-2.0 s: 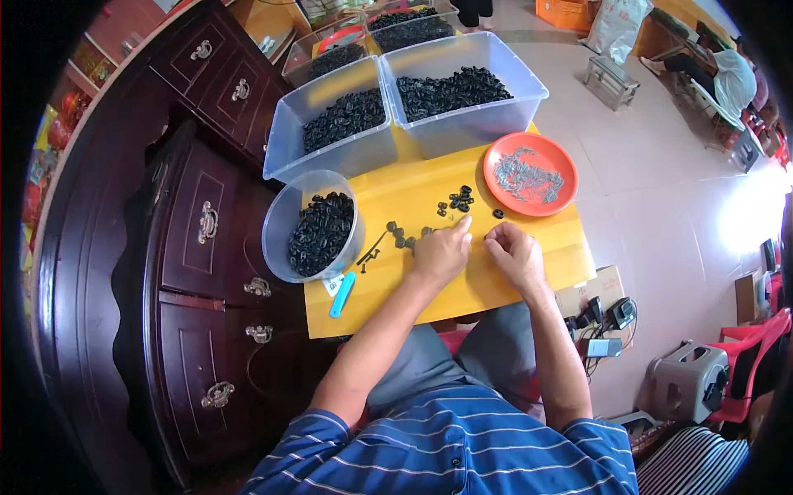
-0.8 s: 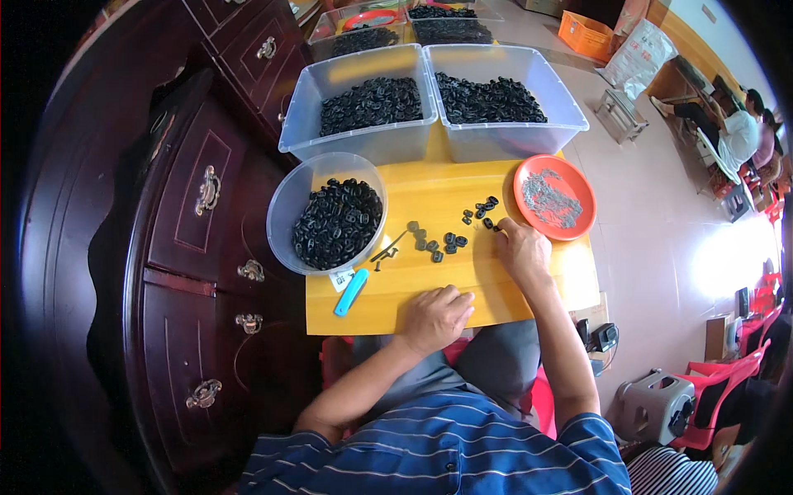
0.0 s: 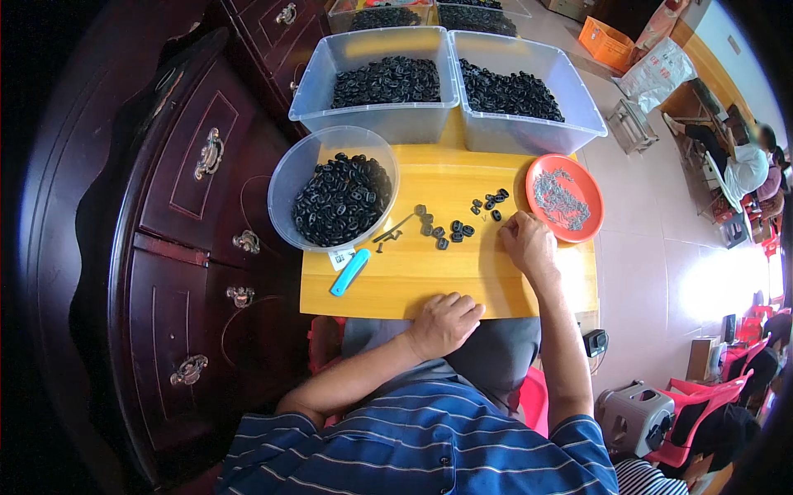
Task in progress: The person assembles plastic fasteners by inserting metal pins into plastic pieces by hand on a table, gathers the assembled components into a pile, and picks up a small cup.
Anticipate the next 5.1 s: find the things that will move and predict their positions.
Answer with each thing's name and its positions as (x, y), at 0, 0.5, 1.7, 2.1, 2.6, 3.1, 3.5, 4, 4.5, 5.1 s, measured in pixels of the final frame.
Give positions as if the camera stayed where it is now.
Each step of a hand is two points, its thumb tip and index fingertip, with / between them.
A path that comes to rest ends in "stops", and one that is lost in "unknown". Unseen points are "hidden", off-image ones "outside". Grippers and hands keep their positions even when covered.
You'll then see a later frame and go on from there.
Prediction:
small black plastic fastener piece: hidden hidden (500, 276) (498, 275) (498, 275) (541, 264) (545, 263) (547, 259) (535, 261) (538, 262)
oval black plastic fastener piece: hidden hidden (515, 247) (515, 247) (515, 247) (515, 247) (514, 244) (521, 271) hidden hidden
left hand: (477, 324)/(480, 309) (478, 324)/(478, 320) (492, 273)/(494, 262) (492, 272)/(493, 262) (493, 275)/(496, 262) (507, 257)/(514, 236) (509, 248)/(514, 233) (517, 276)/(516, 270) (532, 305)/(536, 302) (530, 310)/(536, 303)
right hand: (508, 229)/(513, 230) (508, 245)/(514, 242) (506, 274)/(503, 270) (502, 276)/(500, 274) (502, 278)/(500, 275) (547, 264)/(545, 256) (551, 263)/(550, 256) (550, 261)/(550, 254) (540, 264)/(538, 256) (542, 263)/(541, 257)

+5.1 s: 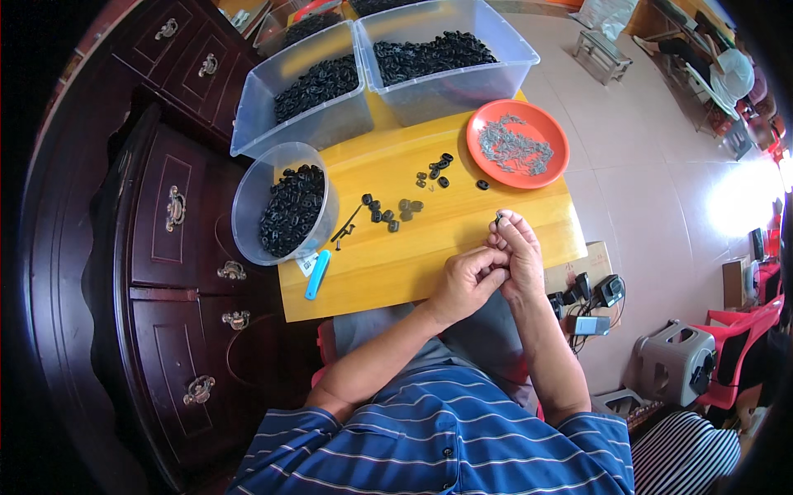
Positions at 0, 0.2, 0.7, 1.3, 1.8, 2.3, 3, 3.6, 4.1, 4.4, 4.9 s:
small black plastic fastener piece: (498, 219) (494, 220) (469, 236) (465, 237) (469, 234) (469, 235) (461, 241) stops
oval black plastic fastener piece: hidden hidden (447, 231) (451, 235) (444, 235) (441, 236) (445, 236) (449, 239) (454, 242) stops
left hand: (502, 272)/(507, 264) (498, 274)/(504, 262) (448, 237)/(448, 221) (450, 241)/(454, 225) (445, 242)/(448, 232) (442, 240)/(444, 233) (441, 237)/(448, 226) (445, 240)/(450, 229) (451, 241)/(457, 233) (461, 251)/(461, 229) (462, 251)/(461, 229)
right hand: (503, 219)/(501, 213) (499, 220)/(498, 213) (474, 237)/(474, 228) (469, 240)/(468, 231) (473, 235)/(473, 228) (474, 234)/(473, 227) (465, 241)/(465, 234) (465, 241)/(464, 237) (462, 244)/(459, 242) (464, 240)/(457, 244) (472, 234)/(463, 243)

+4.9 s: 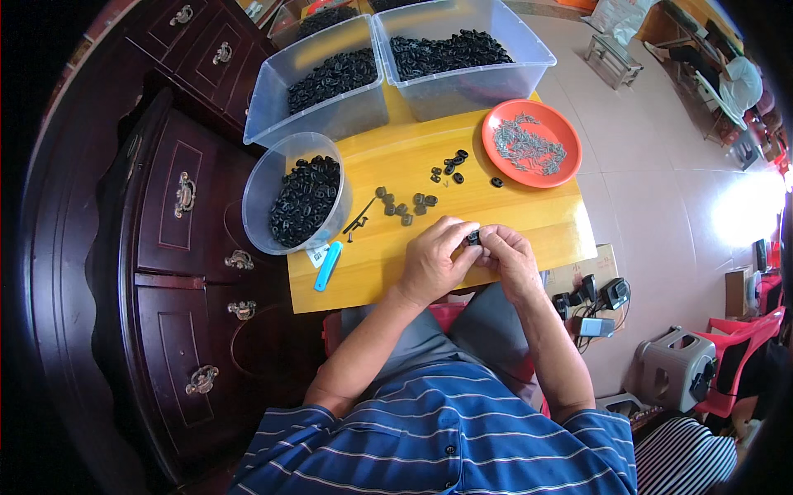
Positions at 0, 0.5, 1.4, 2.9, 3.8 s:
small black plastic fastener piece: (475, 238) (473, 241) (440, 234) hidden (427, 225)
oval black plastic fastener piece: (472, 238) (471, 241) (440, 234) hidden (427, 225)
left hand: (475, 247)/(475, 225) (474, 246)/(475, 230) (444, 242)/(444, 224) (451, 224)/(449, 224) (444, 259)/(441, 257)
right hand: (485, 230)/(476, 239) (483, 234)/(477, 244) (475, 238)/(471, 244) (476, 239)/(474, 244) (465, 188)/(462, 182)

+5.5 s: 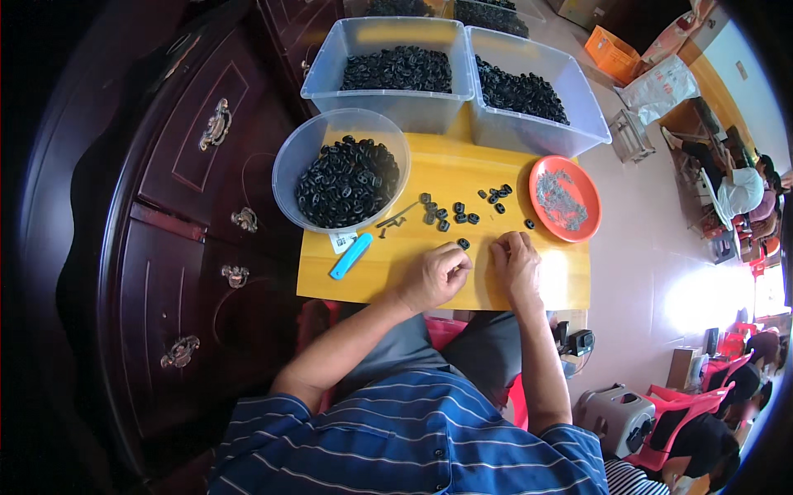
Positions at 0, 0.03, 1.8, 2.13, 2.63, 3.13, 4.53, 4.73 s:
small black plastic fastener piece: hidden hidden (492, 260) (491, 261) (491, 260) (493, 261) (513, 257) (510, 258)
oval black plastic fastener piece: (499, 208) (499, 208) (499, 208) (499, 208) (499, 208) (499, 208) (498, 237) (499, 246)
left hand: (464, 268)/(464, 268) (464, 268)/(464, 268) (483, 262)/(486, 256) (484, 262)/(486, 256) (482, 263)/(486, 258) (485, 263)/(495, 255) (495, 237)/(500, 226) (496, 248)/(502, 241)
right hand: (496, 245)/(501, 244) (496, 245)/(501, 245) (495, 265)/(496, 258) (493, 266)/(495, 262) (491, 266)/(495, 262) (492, 266)/(496, 262) (516, 259)/(514, 252) (513, 260)/(511, 253)

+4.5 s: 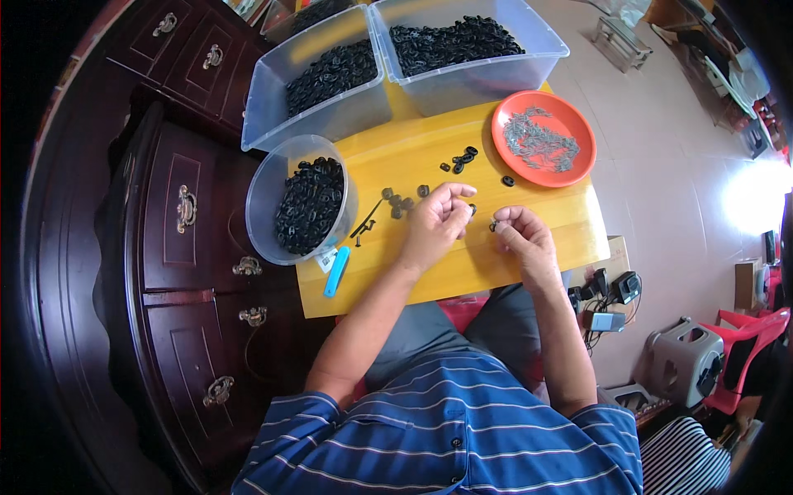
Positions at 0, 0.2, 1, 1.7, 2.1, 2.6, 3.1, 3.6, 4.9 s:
small black plastic fastener piece: (493, 226) (489, 229) (491, 232) (491, 233) (491, 232) (501, 222) (508, 219) (498, 225) (475, 242)
oval black plastic fastener piece: (472, 209) (476, 218) (477, 224) (475, 224) (471, 224) (499, 248) (498, 258) (498, 268) (467, 231)
left hand: (469, 210)/(472, 196) (474, 221)/(480, 211) (478, 235)/(481, 215) (475, 232)/(479, 218) (468, 229)/(472, 215) (495, 247)/(495, 241) (515, 265)/(513, 262) (495, 275)/(504, 265) (467, 240)/(471, 224)
right hand: (500, 226)/(497, 218) (497, 229)/(494, 221) (498, 232)/(495, 223) (498, 233)/(498, 225) (498, 233)/(498, 224) (508, 221)/(509, 211) (514, 218)/(517, 211) (505, 223)/(506, 215) (483, 240)/(480, 236)

